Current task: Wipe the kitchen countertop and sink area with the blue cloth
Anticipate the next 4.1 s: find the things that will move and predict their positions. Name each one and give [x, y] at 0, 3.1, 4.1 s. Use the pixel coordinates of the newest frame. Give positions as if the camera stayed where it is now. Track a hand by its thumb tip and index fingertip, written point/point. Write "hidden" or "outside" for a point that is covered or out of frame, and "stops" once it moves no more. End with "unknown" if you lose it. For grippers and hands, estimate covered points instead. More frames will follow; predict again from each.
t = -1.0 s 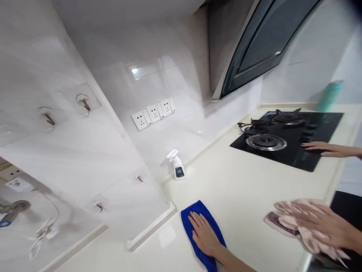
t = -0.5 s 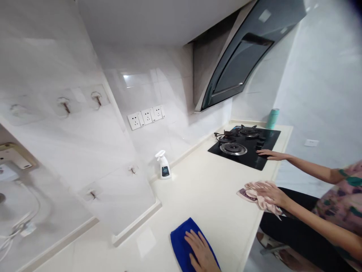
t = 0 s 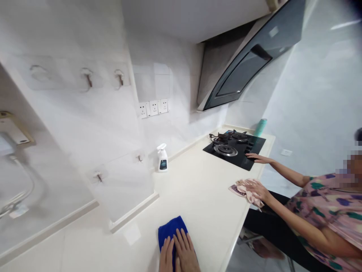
blue cloth: [174, 242] [97, 253] outside

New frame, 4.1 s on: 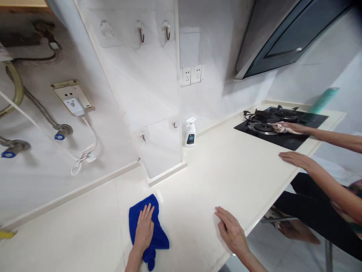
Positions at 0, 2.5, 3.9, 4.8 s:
blue cloth: [147, 229] [163, 219] outside [189, 234]
left hand: [148, 219]/[154, 207] [173, 211]/[168, 198] outside [206, 237]/[202, 215]

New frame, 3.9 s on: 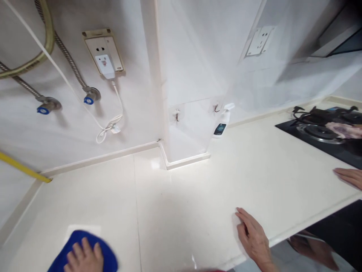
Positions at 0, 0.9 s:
blue cloth: [84, 258] [202, 223]
left hand: [97, 248]/[81, 240] [221, 231]/[220, 210]

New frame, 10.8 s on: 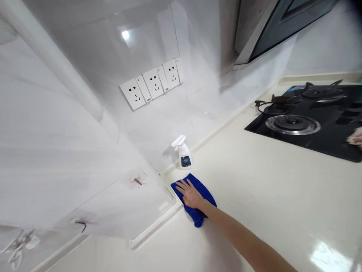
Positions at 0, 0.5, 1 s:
blue cloth: [194, 198] [186, 189] [214, 236]
right hand: [184, 199]/[176, 188] [177, 187]/[170, 179] [202, 237]/[193, 217]

